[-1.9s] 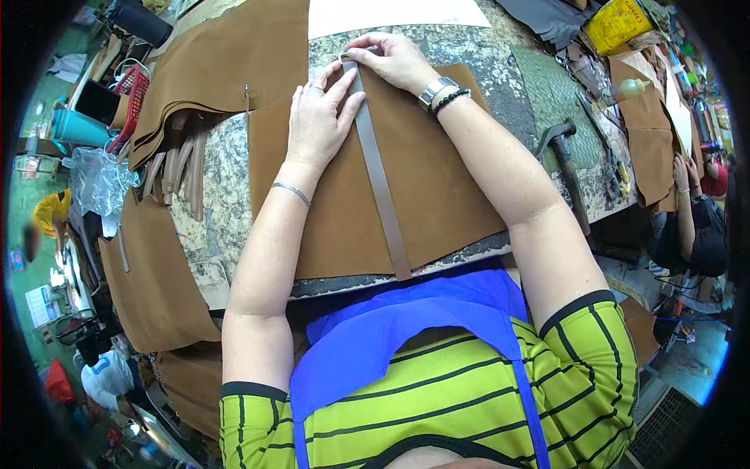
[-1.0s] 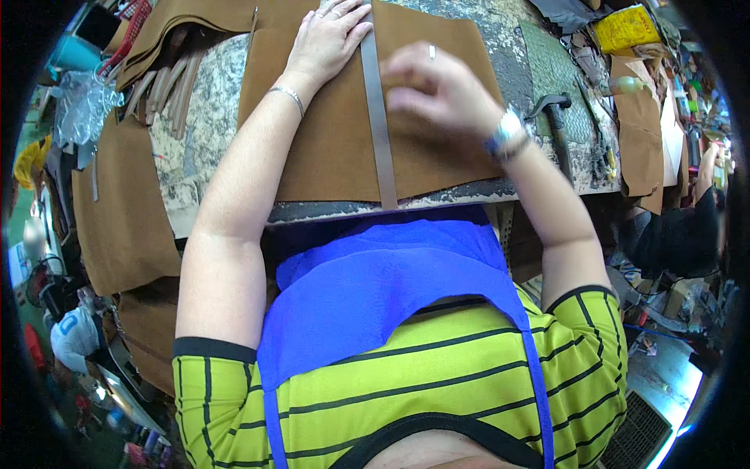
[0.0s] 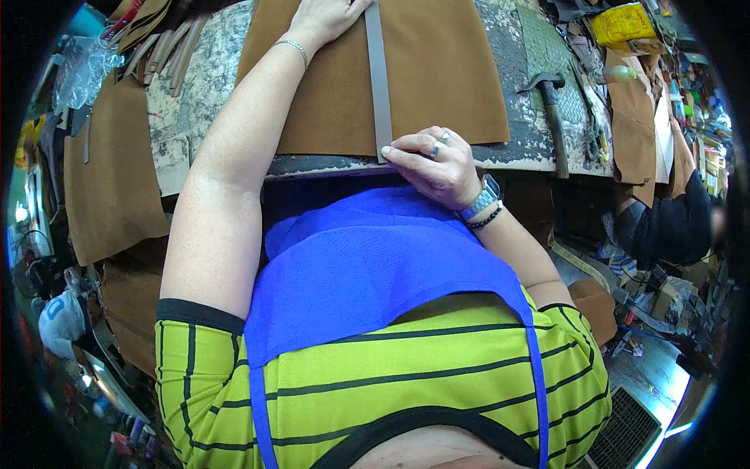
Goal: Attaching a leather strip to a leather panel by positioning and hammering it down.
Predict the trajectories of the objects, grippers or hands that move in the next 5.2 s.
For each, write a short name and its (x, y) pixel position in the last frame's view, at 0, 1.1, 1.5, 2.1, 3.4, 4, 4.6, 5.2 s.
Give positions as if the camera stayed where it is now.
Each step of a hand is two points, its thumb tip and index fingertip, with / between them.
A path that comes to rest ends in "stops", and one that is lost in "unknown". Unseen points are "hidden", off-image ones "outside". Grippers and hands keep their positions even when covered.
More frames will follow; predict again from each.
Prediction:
brown leather panel: (375, 70) (375, 70) (375, 70) (375, 70) (375, 70) (367, 63) (390, 34) (395, 40)
leather strip with metal ring: (379, 73) (379, 72) (377, 72) (378, 79) (371, 57) (364, 68) (390, 32) (403, 30)
right hand: (398, 162)/(390, 152) (401, 158)/(398, 149) (400, 127)/(405, 119) (393, 164)/(395, 156) (363, 143)/(371, 80) outside outside outside

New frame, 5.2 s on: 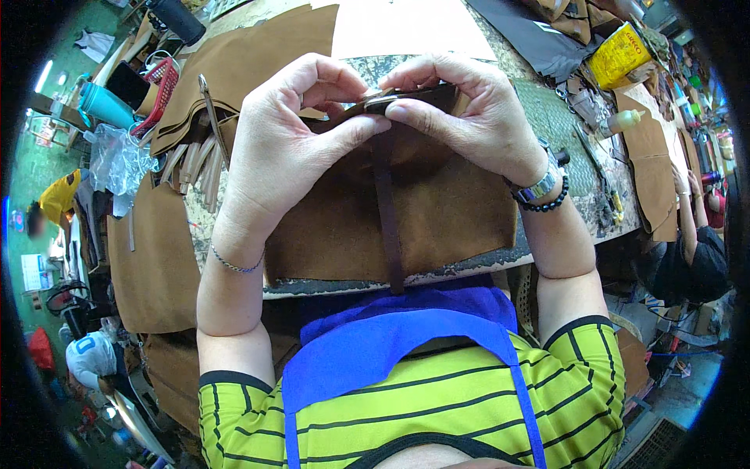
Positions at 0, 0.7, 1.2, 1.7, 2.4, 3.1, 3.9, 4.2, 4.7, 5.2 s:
brown leather panel: (387, 193) (385, 189) (385, 178) stops
leather strip with metal ring: (387, 197) (384, 191) (384, 180) (384, 180) (388, 180) (388, 184) (387, 191) (387, 192) (385, 181) (384, 177)
left hand: (380, 120)/(363, 90) (368, 113)/(361, 95) (368, 82)/(361, 71) (355, 83)/(356, 78) (364, 76)/(361, 76) (366, 79)/(368, 76) (372, 85)/(370, 79) (374, 82)/(370, 76) (373, 82)/(372, 79) (379, 98)/(379, 80)
right hand: (393, 113)/(388, 90) (397, 103)/(388, 79) (385, 73)/(381, 62) (382, 80)/(379, 75) (387, 77)/(382, 72) (379, 92)/(374, 80) (397, 171)/(367, 128) (404, 195)/(370, 154) (411, 269)/(380, 230) (393, 242)/(389, 236)

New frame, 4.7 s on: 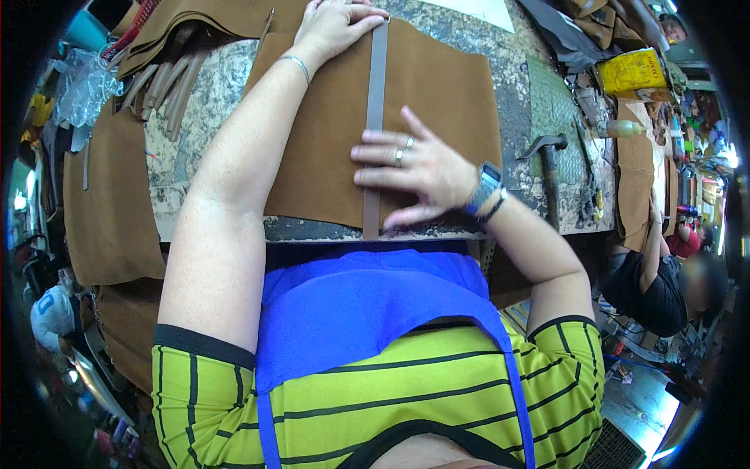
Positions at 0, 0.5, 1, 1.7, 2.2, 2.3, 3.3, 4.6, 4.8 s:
leather strip with metal ring: (375, 122) (375, 117) (398, 112) (379, 136) (378, 123) (379, 119) stops
left hand: (381, 18)/(379, 16) (383, 36)/(386, 19) (384, 34)/(385, 21) (385, 35)/(386, 21) (375, 32)/(366, 22) (375, 25)/(366, 23) (366, 14)/(359, 21) (374, 15)/(361, 18) (372, 14)/(360, 14)
right hand: (390, 222)/(362, 174) (379, 188)/(376, 181) (409, 207)/(399, 196) (383, 229)/(372, 223) (379, 239)/(378, 228) (379, 239)/(380, 228) (383, 253)/(375, 242) (386, 246)/(375, 237) (386, 245)/(375, 237)

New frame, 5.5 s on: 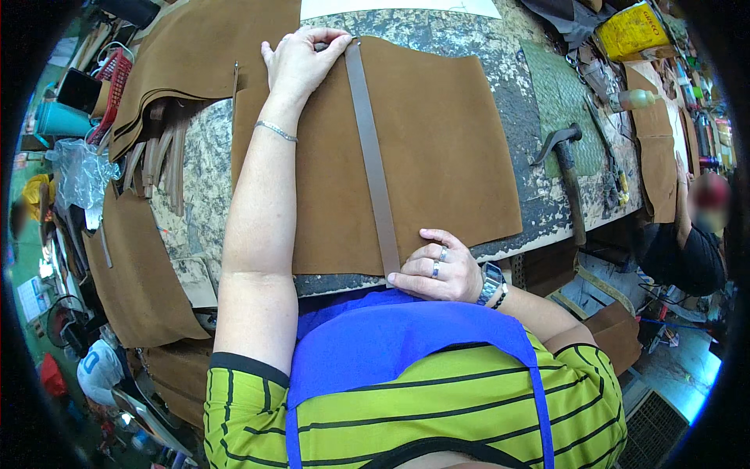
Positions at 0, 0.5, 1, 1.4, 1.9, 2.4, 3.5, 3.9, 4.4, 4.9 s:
leather strip with metal ring: (371, 157) (376, 173) (380, 177) (375, 163) (372, 155) (373, 152) (381, 157) (374, 159) stops
hammer: (568, 176) (568, 176) (568, 176) (568, 176) (568, 176) (568, 176) (568, 176) (568, 176) (568, 176) (553, 123)
left hand: (349, 39)/(342, 39) (348, 30)/(340, 36) (351, 29)/(344, 33) (349, 30)/(340, 32) (352, 32)/(343, 33) (352, 35)/(347, 34) (372, 92)/(363, 59) (375, 210)/(385, 175) (389, 270)/(388, 248) (387, 264)/(386, 255)
right hand: (406, 283)/(394, 280) (403, 280)/(402, 277) (403, 273)/(403, 272) (394, 279)/(398, 269) (336, 189)/(356, 106) unknown

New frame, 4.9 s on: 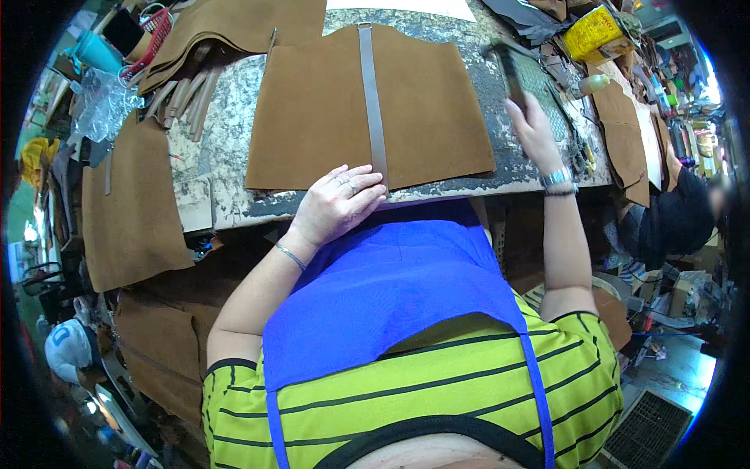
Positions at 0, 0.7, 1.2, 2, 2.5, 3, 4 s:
brown leather panel: (371, 110) (371, 110) (371, 110) (370, 105) (373, 84) (366, 109) (159, 341)
leather strip with metal ring: (373, 110) (373, 110) (373, 110) (372, 108) (375, 85) (374, 109) (155, 350)
hammer: (516, 87) (412, 90) (425, 171) (532, 117) stops
left hand: (381, 197)/(381, 188) (378, 199)/(380, 190) (379, 207)/(379, 200) (286, 59)/(274, 61) (239, 51)/(245, 47) (265, 120)/(268, 109) (120, 373)/(112, 374)
right hand: (510, 104)/(513, 99) (423, 116)/(438, 113) (442, 199)/(450, 184) (455, 76)/(469, 72) (492, 55)/(489, 54) (482, 114)/(474, 101) (343, 198)/(324, 188)

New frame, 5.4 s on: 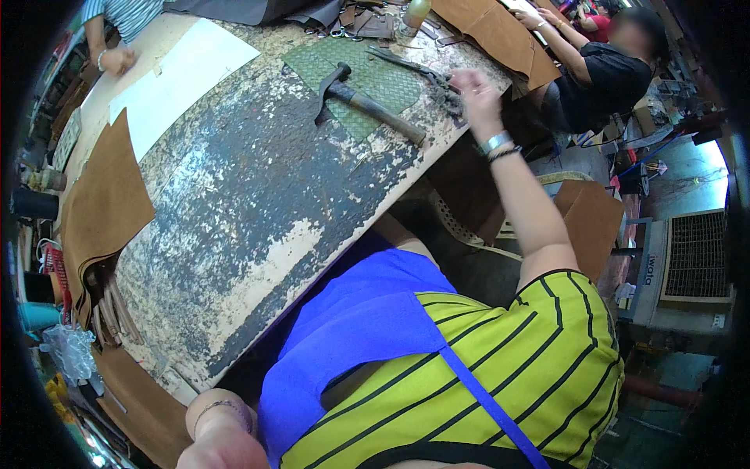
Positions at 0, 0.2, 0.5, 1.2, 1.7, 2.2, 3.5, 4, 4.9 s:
brown leather panel: (502, 35) (504, 37) (497, 33) outside (103, 171) (214, 213) (232, 210) (228, 218) (228, 218)
left hand: (229, 416)/(243, 438) (219, 427)/(233, 444) (227, 388)/(246, 407) (287, 259)/(309, 239) (121, 335)/(144, 261) (191, 339)/(153, 327) (146, 251)/(144, 256) (115, 296)/(105, 294) (109, 293)/(101, 301)
right hand: (453, 75)/(449, 73) (517, 58)/(526, 65) (518, 62)/(520, 70) unknown

